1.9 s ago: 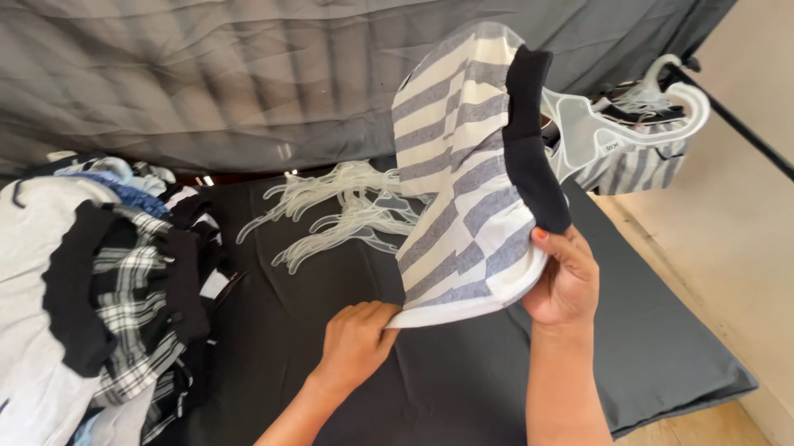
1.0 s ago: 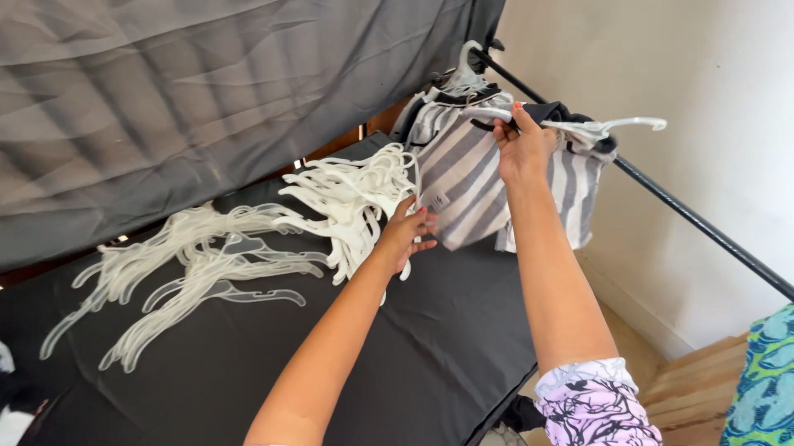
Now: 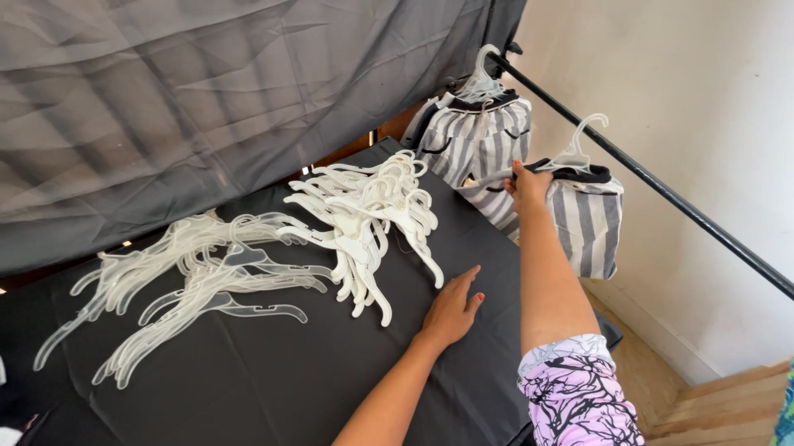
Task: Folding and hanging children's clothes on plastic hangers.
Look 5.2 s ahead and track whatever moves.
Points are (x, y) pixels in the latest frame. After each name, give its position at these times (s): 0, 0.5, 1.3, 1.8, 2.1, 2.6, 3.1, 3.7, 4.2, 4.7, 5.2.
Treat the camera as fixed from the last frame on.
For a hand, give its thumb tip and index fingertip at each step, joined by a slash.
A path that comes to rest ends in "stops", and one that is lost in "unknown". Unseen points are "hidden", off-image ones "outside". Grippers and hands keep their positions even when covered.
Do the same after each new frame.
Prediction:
grey and white striped shorts on a clear hanger: (558, 217) (526, 197) (545, 208) (545, 208) (543, 206) (528, 193) (487, 150) (481, 149) (477, 146) (477, 143) (470, 142)
white plastic hanger: (408, 227) (408, 227) (414, 219) (658, 169) (661, 165) (605, 120) (565, 83) (532, 74) (569, 81) (562, 87) (544, 68)
left hand: (480, 296)/(477, 268) (482, 302)/(485, 275) (490, 314)/(490, 301) (488, 312)/(492, 298) (486, 312)/(488, 297) stops
right hand: (518, 164)/(540, 168) (523, 172)/(535, 179) (449, 248)/(448, 248) (640, 232)/(649, 218) (646, 225)/(645, 209) (599, 177)/(606, 164) (564, 144)/(563, 133) (541, 130)/(542, 113) (559, 132)/(560, 125) (555, 137)/(555, 130) (535, 112)/(542, 108)

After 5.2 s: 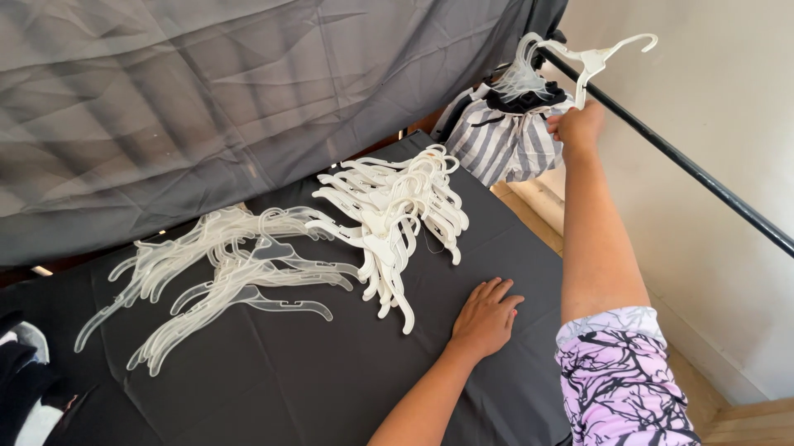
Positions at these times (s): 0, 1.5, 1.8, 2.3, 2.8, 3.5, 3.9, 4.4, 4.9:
grey and white striped shorts on a clear hanger: (511, 139) (542, 140) stops
white plastic hanger: (592, 62) (423, 227) hidden hidden hidden hidden hidden hidden hidden
light grey shorts with black waistband: hidden hidden outside outside outside outside outside outside (268, 372)
left hand: (513, 309)/(521, 299) (462, 376)/(461, 361) (369, 394)/(356, 418) (231, 435)/(228, 425) outside outside/(161, 438) (215, 359)/(210, 322) (173, 341)/(159, 338) (66, 361)/(59, 353)
right hand: (579, 109)/(586, 105) (422, 280)/(436, 262) (362, 301)/(392, 314) (302, 347)/(314, 339) (316, 344)/(319, 343) (315, 332)/(313, 336) (342, 320)/(352, 313) (330, 384)/(343, 362) (423, 250)/(430, 246)

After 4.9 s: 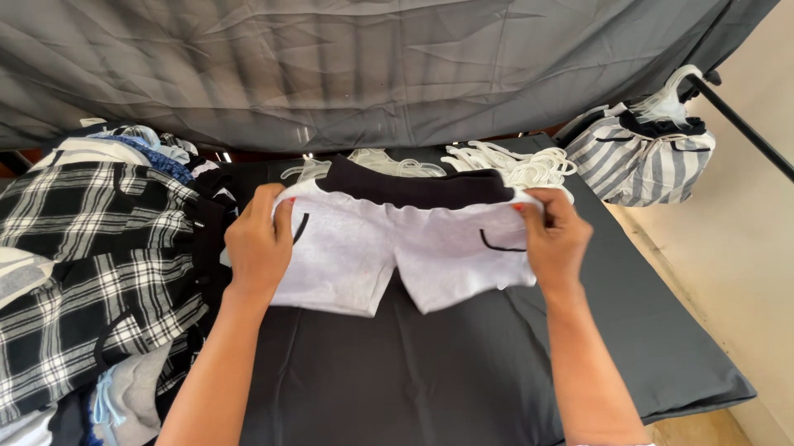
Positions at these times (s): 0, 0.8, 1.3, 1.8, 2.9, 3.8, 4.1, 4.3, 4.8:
light grey shorts with black waistband: (399, 242) (381, 340) stops
left hand: (286, 201)/(283, 196) (307, 291)/(297, 239) (375, 338)/(371, 293) (329, 325)/(322, 293) (388, 418)/(390, 368) (379, 332)/(373, 289) (336, 332)/(333, 296) (333, 364)/(324, 316) (329, 364)/(315, 318)
right hand: (517, 201)/(524, 199) (450, 253)/(450, 218) (387, 320)/(384, 283) (432, 298)/(443, 268) (399, 406)/(392, 352) (391, 313)/(389, 276) (444, 299)/(447, 269) (459, 331)/(465, 295) (491, 322)/(496, 313)

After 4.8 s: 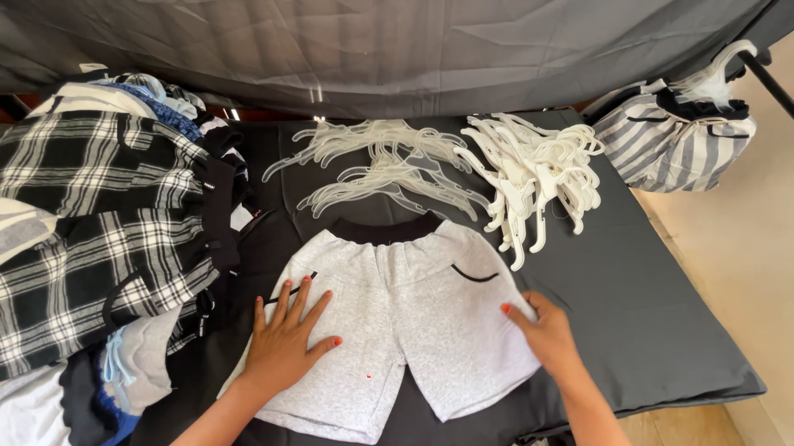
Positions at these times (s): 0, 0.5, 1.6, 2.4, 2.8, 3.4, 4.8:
light grey shorts with black waistband: (391, 322) (405, 329) (400, 305) stops
left hand: (338, 340)/(326, 293) (367, 301)/(366, 274) (389, 339)/(388, 274) (381, 375)/(376, 318) (397, 377)/(375, 310) (376, 367)/(361, 306) (398, 285)/(405, 267)
right hand: (508, 311)/(513, 301) (468, 287)/(460, 260) (383, 312)/(389, 268) (406, 358)/(403, 311) (390, 361)/(395, 310) (437, 344)/(438, 294) (453, 353)/(491, 316)

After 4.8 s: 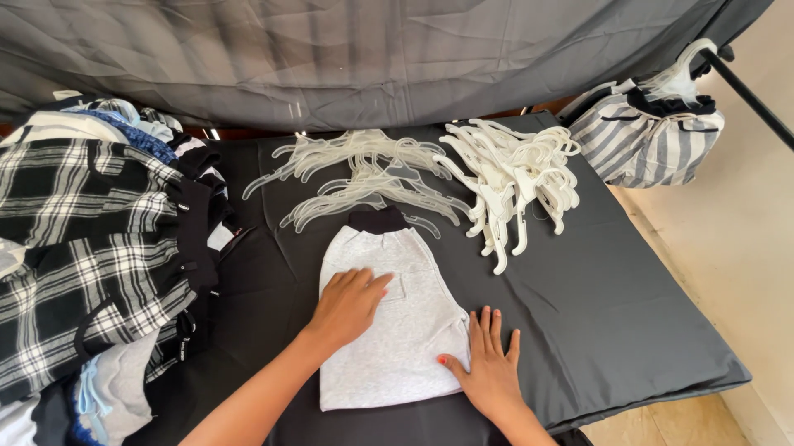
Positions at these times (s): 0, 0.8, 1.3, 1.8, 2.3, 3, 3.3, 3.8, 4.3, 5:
light grey shorts with black waistband: (387, 313) (423, 271) (383, 323) (383, 323) (383, 323) (383, 323) (383, 323) (383, 323) (383, 323) (369, 320)
left hand: (381, 293)/(388, 274) (359, 243)/(381, 220) (363, 297)/(351, 257) (379, 336)/(359, 285) (389, 388)/(373, 336) (393, 327)/(366, 271) (382, 325)/(362, 279) (389, 408)/(374, 344) (376, 360)/(377, 339) (329, 324)/(324, 287)
right hand: (443, 357)/(477, 317) (429, 381)/(438, 349) (381, 279)/(382, 245) (377, 304)/(378, 268) (391, 373)/(383, 330) (370, 291)/(366, 256) (377, 303)/(379, 265) (389, 378)/(379, 328) (433, 327)/(449, 305) (385, 337)/(384, 302)

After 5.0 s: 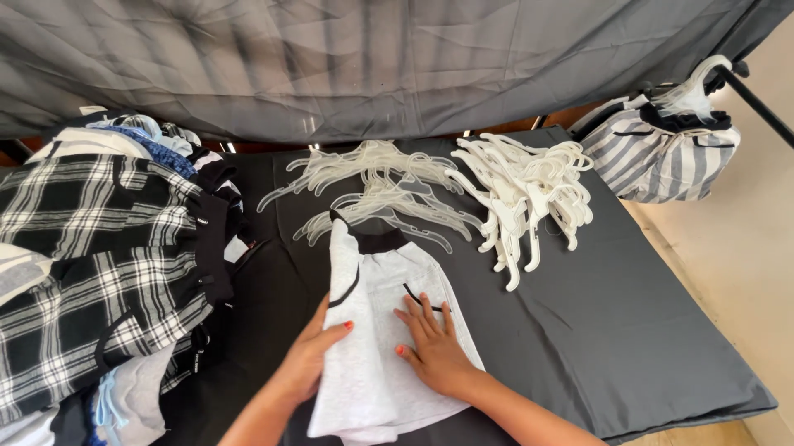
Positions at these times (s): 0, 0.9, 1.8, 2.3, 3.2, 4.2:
light grey shorts with black waistband: (385, 328) (363, 347) (363, 346) (391, 331) stops
left hand: (345, 332)/(340, 294) (345, 393)/(352, 342) (351, 390)/(355, 342) (369, 359)/(368, 315) (401, 359)/(385, 308) (322, 365)/(319, 324)
right hand: (399, 346)/(399, 311) (498, 298)/(480, 284) (470, 296)/(473, 274) (458, 270)/(468, 242) (390, 339)/(394, 297) (461, 316)/(465, 281)

